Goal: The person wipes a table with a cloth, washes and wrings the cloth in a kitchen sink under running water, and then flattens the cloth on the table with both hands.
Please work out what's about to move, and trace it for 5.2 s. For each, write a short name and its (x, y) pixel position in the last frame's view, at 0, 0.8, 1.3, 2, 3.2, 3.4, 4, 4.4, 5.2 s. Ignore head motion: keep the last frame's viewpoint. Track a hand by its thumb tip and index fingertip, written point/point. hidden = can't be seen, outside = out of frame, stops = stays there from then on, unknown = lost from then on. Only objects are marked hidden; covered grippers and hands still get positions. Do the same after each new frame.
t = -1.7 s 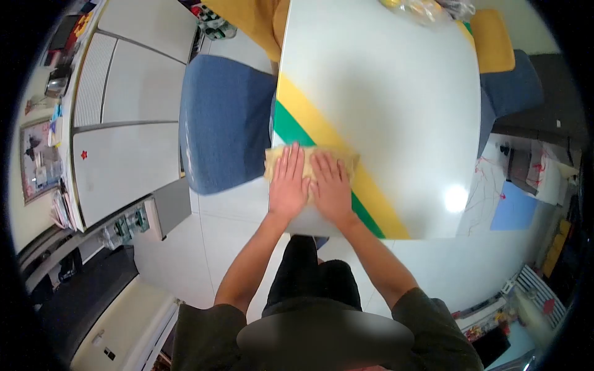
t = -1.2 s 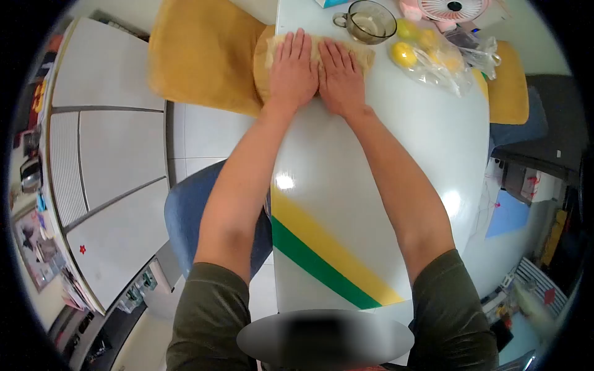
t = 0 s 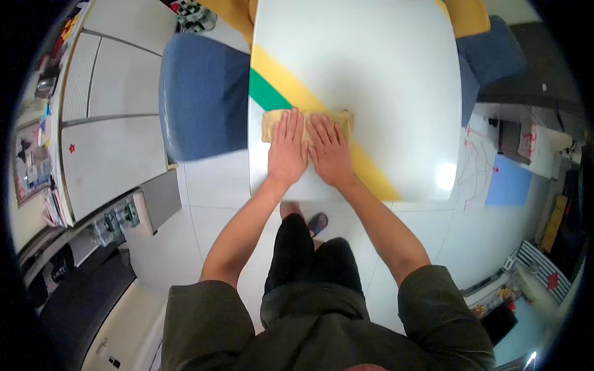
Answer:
yellow cloth: (307, 127) (338, 65) outside (358, 119) (377, 11) (377, 6) (398, 164) (399, 188) (417, 53)
left hand: (305, 141)/(300, 114) (336, 76)/(329, 51) outside (358, 132)/(354, 105) (378, 15)/outside (377, 9)/outside (393, 172)/(391, 148) (392, 191)/(393, 171) (418, 55)/(419, 39)
right hand: (312, 146)/(311, 121) (341, 79)/(342, 59) outside (360, 132)/(362, 110) (381, 16)/(378, 3) (380, 10)/outside (397, 175)/(402, 155) (396, 202)/(402, 185) (408, 56)/(417, 46)

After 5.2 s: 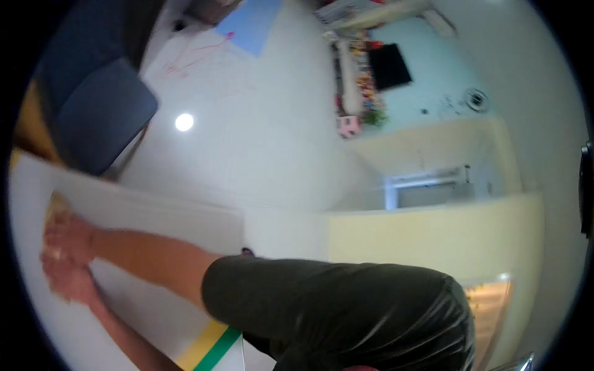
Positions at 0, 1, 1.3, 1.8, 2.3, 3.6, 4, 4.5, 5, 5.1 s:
yellow cloth: (59, 248) (231, 281) (180, 275) hidden hidden (78, 221) hidden hidden (120, 221) (172, 228)
left hand: (63, 254)/(45, 252) (239, 281)/(218, 290) (188, 278)/(162, 283) unknown
right hand: (67, 260)/(52, 244) (243, 277)/(224, 276) (196, 273)/(172, 269) unknown

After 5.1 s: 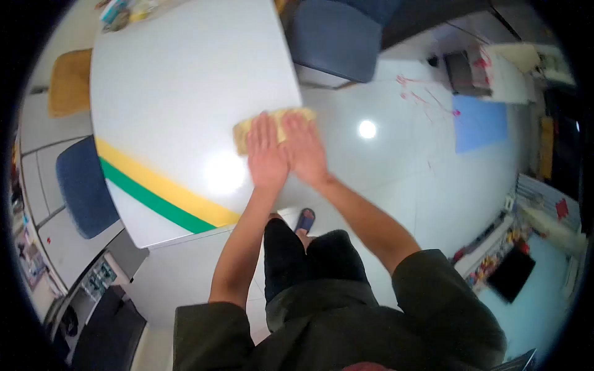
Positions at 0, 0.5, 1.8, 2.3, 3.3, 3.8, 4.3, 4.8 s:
yellow cloth: (276, 132) (293, 164) (276, 149) (271, 193) (205, 50) (222, 214) (205, 204) (134, 82)
left hand: (285, 141)/(270, 117) (291, 170)/(278, 146) (272, 158)/(259, 135) (270, 202)/(256, 180) (203, 52)/(193, 36) (224, 220)/(207, 202) (202, 207)/(185, 188) (128, 82)/(120, 71)
right hand: (285, 143)/(287, 118) (292, 175)/(295, 150) (272, 163)/(274, 138) (269, 204)/(271, 181) (208, 56)/(207, 36) (228, 221)/(221, 200) (211, 206)/(202, 185) (135, 83)/(133, 67)

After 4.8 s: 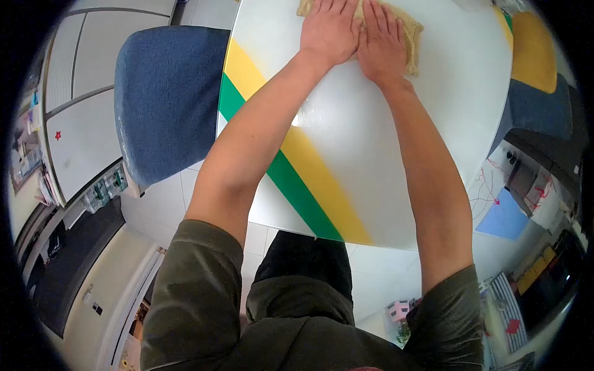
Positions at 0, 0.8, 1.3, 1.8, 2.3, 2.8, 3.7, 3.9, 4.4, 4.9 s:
yellow cloth: (362, 28) (317, 229) (303, 175) outside outside (258, 145) (270, 34) outside outside (245, 164)
left hand: (359, 21)/outside (315, 230)/(308, 209) (299, 178)/(286, 149) outside outside (253, 152)/(239, 123) (265, 37)/(258, 7) outside outside (240, 168)/(230, 140)
right hand: (361, 29)/(369, 5) (318, 231)/(320, 211) (305, 180)/(306, 153) outside outside (258, 156)/(254, 129) (267, 38)/(276, 9) outside outside (241, 173)/(245, 148)

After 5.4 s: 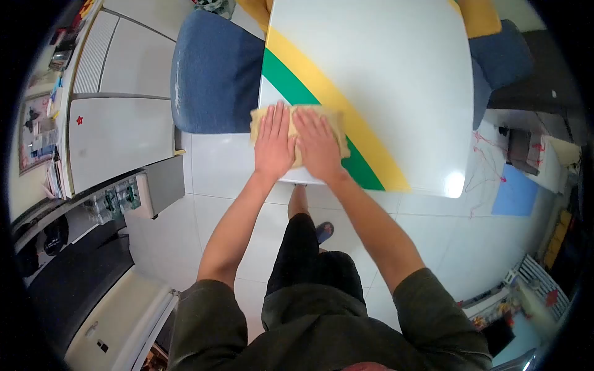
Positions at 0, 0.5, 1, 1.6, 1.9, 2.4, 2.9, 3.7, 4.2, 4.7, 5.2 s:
yellow cloth: (299, 133) outside outside (324, 132) (337, 167) (373, 41) (384, 2) (399, 170) (424, 90) (430, 13) (439, 53)
left hand: (293, 133)/(285, 106) outside outside (322, 138)/(318, 110) (333, 172)/(327, 145) (370, 42)/(366, 21) outside (395, 173)/(395, 147) (420, 91)/(418, 68) (431, 11)/outside (439, 54)/(435, 36)
right hand: (299, 136)/(298, 112) outside outside (326, 142)/(330, 119) (339, 180)/(343, 157) (374, 44)/(377, 28) outside (399, 178)/(405, 159) (424, 94)/(425, 77) (433, 13)/(431, 3) (441, 57)/(441, 44)

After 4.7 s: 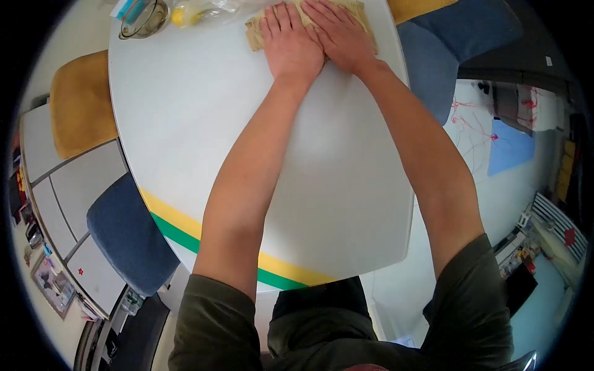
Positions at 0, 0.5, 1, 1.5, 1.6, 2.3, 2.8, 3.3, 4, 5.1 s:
yellow cloth: (311, 29) (334, 119) (374, 265) (389, 166) (387, 113) (366, 30) (388, 228) (386, 267) (384, 138) (351, 287)
left hand: (310, 25)/(287, 4) (335, 121)/(318, 91) (373, 268)/(368, 257) (391, 174)/(388, 147) (391, 118)/(384, 88) (376, 34)/(366, 9) (391, 236)/(394, 216) (385, 274)/(387, 262) (386, 150)/(390, 119) (354, 292)/(354, 282)
right hand: (314, 28)/(309, 4) (339, 126)/(337, 97) (377, 271)/(380, 259) (393, 177)/(395, 152) (393, 122)/(392, 95) (379, 40)/(380, 17) (394, 237)/(402, 219) (388, 274)/(395, 261) (388, 154)/(396, 125) (366, 289)/(361, 284)

